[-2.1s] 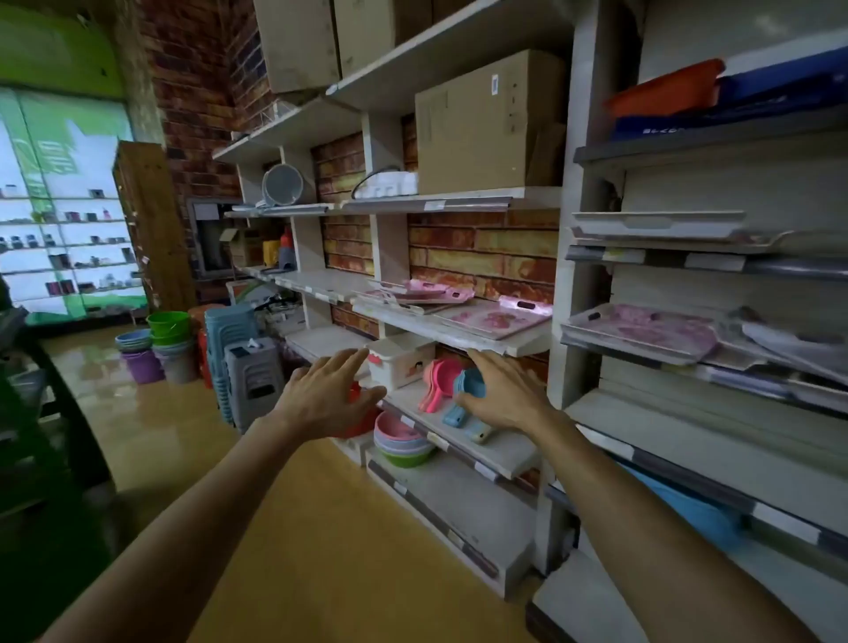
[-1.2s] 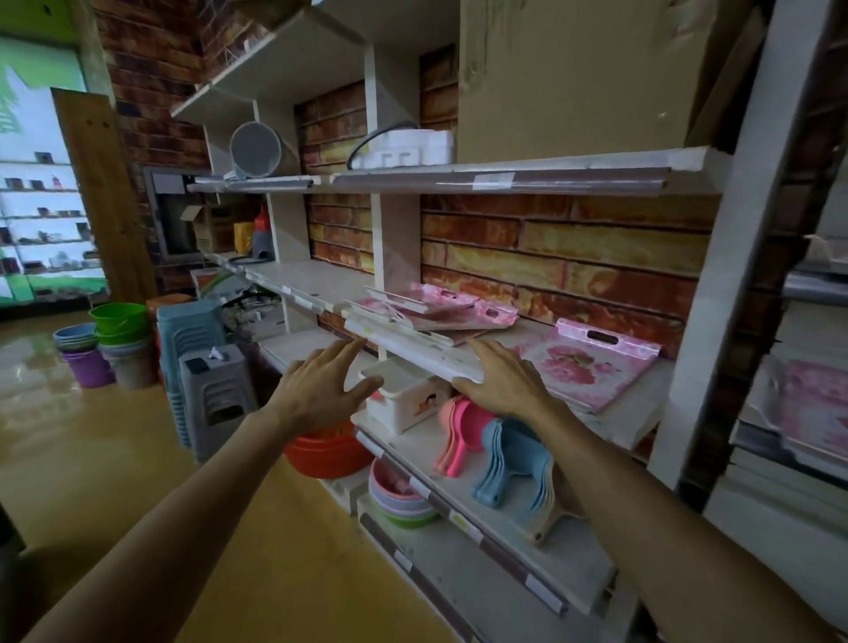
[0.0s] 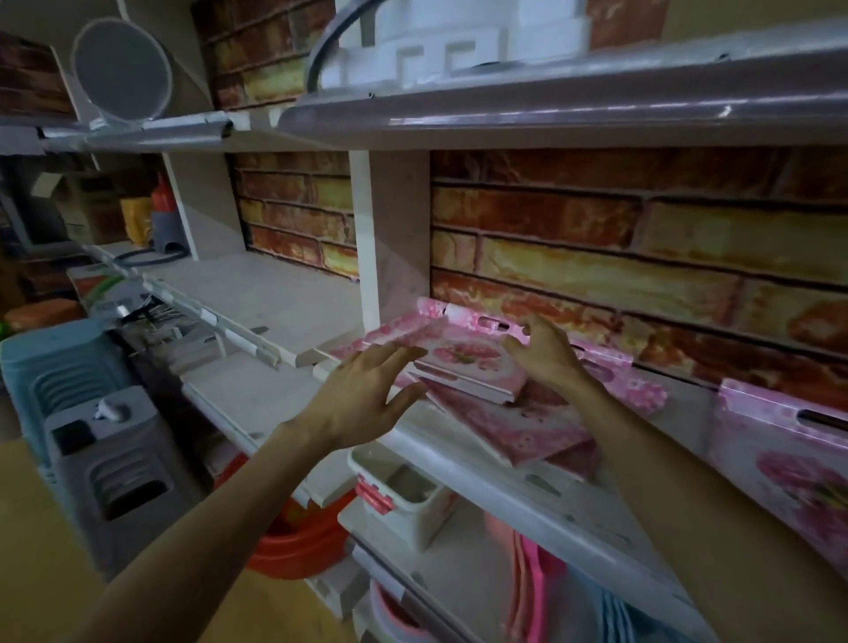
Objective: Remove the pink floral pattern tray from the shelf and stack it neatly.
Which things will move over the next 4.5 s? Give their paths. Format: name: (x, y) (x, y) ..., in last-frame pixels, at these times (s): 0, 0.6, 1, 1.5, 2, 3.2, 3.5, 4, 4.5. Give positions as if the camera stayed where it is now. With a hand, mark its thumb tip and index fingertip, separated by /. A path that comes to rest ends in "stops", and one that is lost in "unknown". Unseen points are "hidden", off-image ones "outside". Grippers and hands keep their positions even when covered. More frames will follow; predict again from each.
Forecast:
small pink floral tray: (466, 358) (464, 359) (467, 344) (471, 318) (482, 302) (405, 317) (404, 327) (403, 340) (399, 336)
left hand: (426, 386)/(423, 354) (435, 371)/(449, 373) (444, 342)/(451, 339) (421, 268)/(431, 273) (422, 292)/(424, 294) (362, 290)/(366, 290) (365, 309)/(367, 310) (364, 328)/(362, 331) (389, 318)/(394, 321)
right hand: (506, 338)/(516, 325) (514, 332)/(528, 349) (511, 335)/(514, 350) (534, 328)/(528, 329) (536, 301)/(532, 307) (449, 338)/(450, 341) (454, 344)/(454, 342) (456, 352)/(453, 349) (470, 325)/(467, 334)

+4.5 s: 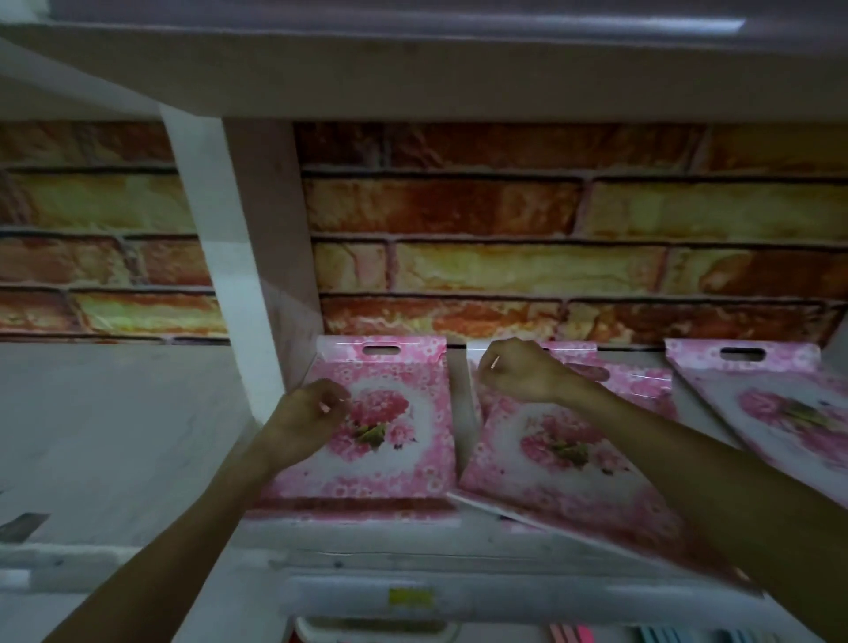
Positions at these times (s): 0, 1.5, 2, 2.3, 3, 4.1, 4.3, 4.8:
small pink floral tray: (576, 453) (568, 383) (488, 353) (416, 374) (369, 418) (390, 426) stops
small pink floral tray: (567, 354) (567, 354) (567, 354) (567, 354) (567, 354) (567, 354) (567, 354) (589, 424)
left hand: (346, 402)/(352, 404) (505, 374)/(506, 366) (417, 357)/(408, 356) (335, 375)/(324, 382) (293, 413)/(281, 430) (454, 376)/(459, 381) (483, 376)/(473, 381) (500, 361)/(502, 364)
right hand: (484, 375)/(485, 388) (697, 337)/(705, 340) (593, 319)/(596, 329) (506, 336)/(511, 350) (452, 389)/(461, 409) (579, 417)/(580, 425) (599, 418)/(597, 424) (642, 419)/(638, 423)

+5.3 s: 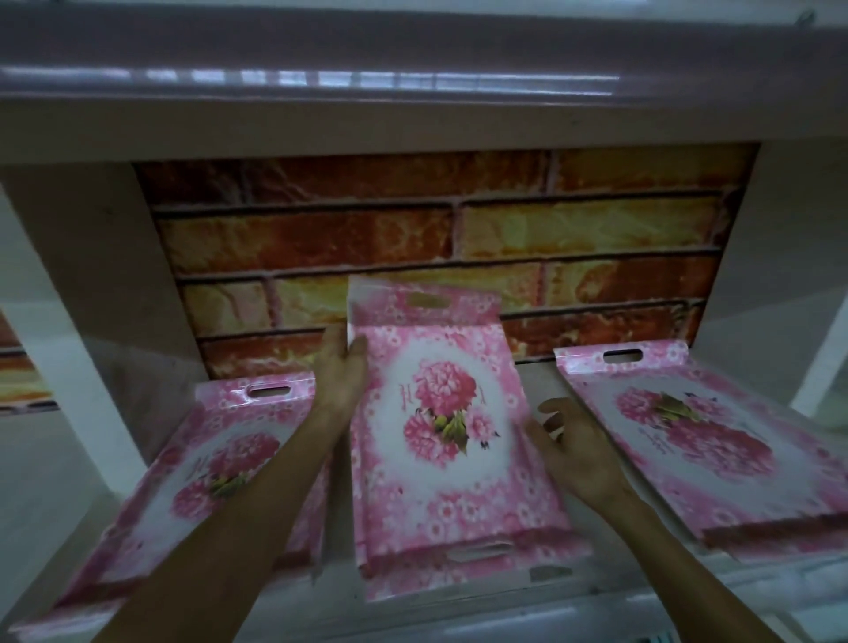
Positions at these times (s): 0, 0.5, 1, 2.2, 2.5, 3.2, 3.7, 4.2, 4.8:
small pink floral tray: (448, 424) (373, 393) (271, 415) (255, 474) (241, 483) (347, 396) stops
left hand: (361, 337)/(360, 320) (246, 300)/(245, 301) (160, 415)/(154, 403) (129, 481)/(119, 492) (133, 468)/(131, 456) (530, 398)/(540, 411) outside outside outside
right hand: (524, 418)/(538, 408) (455, 394)/(461, 422) (340, 413)/(347, 442) (305, 463)/(319, 489) (306, 449)/(331, 481) (722, 393)/(741, 427) outside outside outside

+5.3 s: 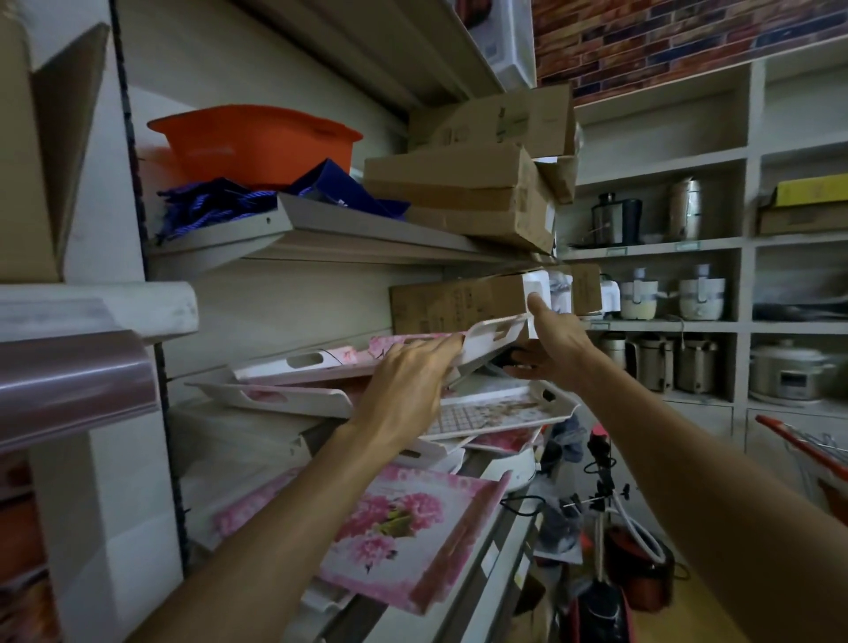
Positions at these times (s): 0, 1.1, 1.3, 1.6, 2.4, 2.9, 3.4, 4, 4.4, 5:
white and pink magnolia tray: (384, 355) (556, 396) (675, 455) (687, 583) hidden hidden outside outside outside hidden
left hand: (445, 371)/(469, 343) (635, 513)/(639, 486) (577, 520)/(590, 543) (471, 607)/(467, 543) unknown
right hand: (528, 296)/(523, 326) (711, 381)/(694, 365) (828, 436)/(812, 421) outside/(822, 546) outside outside outside outside outside (176, 627)/outside

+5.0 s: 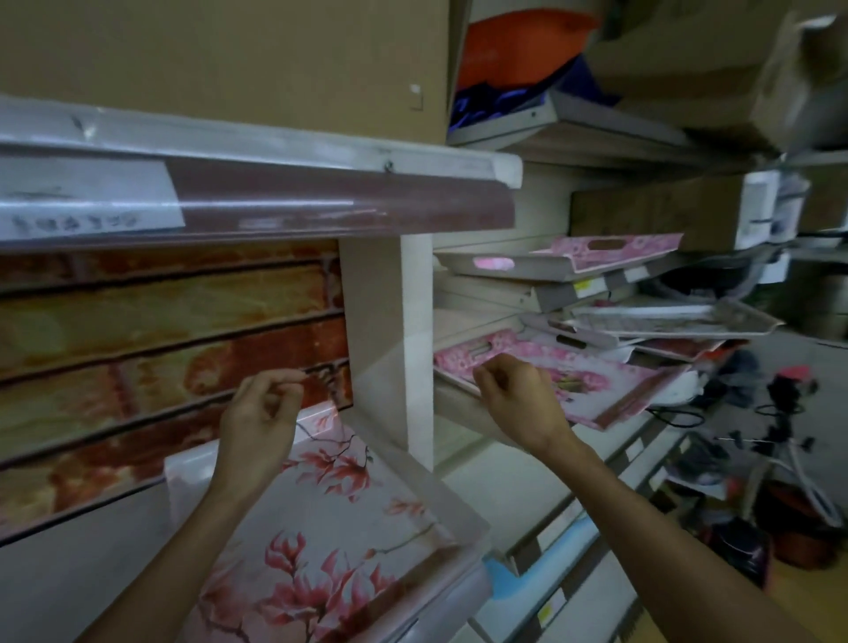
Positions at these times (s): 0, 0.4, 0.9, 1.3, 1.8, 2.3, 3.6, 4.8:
large pink peony tray: (563, 257) (563, 257) (551, 264) (552, 264) (570, 244) (581, 265) (607, 440) (301, 456)
left hand: (293, 386)/(303, 378) (392, 346)/(402, 340) (552, 266)/(559, 251) (576, 253)/(581, 259) (655, 210)/(655, 213) (718, 273)/(732, 268) (545, 413)/(545, 434) (184, 516)/(202, 539)
right hand: (481, 370)/(487, 393) (554, 325)/(555, 348) (666, 241)/(658, 262) (705, 230)/(694, 248) (688, 229)/(674, 236) (709, 249)/(678, 245) (798, 402)/(770, 407) (421, 453)/(413, 432)

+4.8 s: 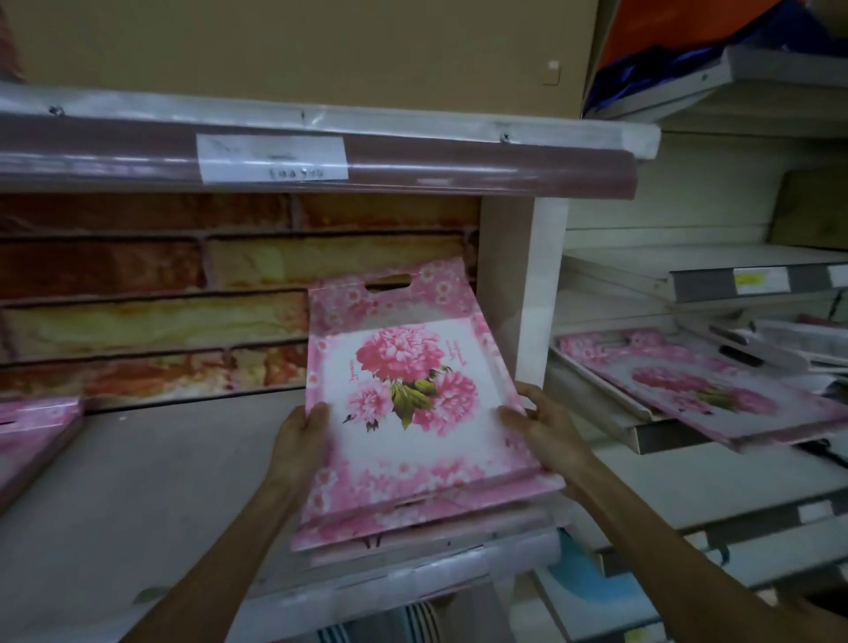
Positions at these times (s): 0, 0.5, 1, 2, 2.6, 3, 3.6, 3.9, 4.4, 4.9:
large pink peony tray: (408, 395) (404, 425) (410, 443) (399, 447) (399, 447) (399, 447) (399, 447) (399, 447) (399, 447) hidden
large pink peony tray: (702, 390) (702, 390) (702, 390) (702, 390) (702, 390) (705, 391) (690, 405) (659, 467) (548, 509) (427, 445)
left hand: (322, 404)/(330, 425) (330, 435)/(329, 437) (331, 455)/(331, 454) (459, 404)/(469, 402) (747, 424)/(717, 434) (750, 437)/(743, 418) (723, 473)/(713, 455) (696, 560)/(666, 532) (510, 548)/(530, 555) (356, 493)/(358, 492)
right hand: (502, 412)/(499, 393) (503, 459)/(486, 436) (507, 475)/(484, 457) (660, 437)/(644, 437) outside/(837, 371) outside (828, 388)/(819, 394) (779, 408)/(768, 430) (682, 428)/(655, 442) (536, 403)/(526, 408)

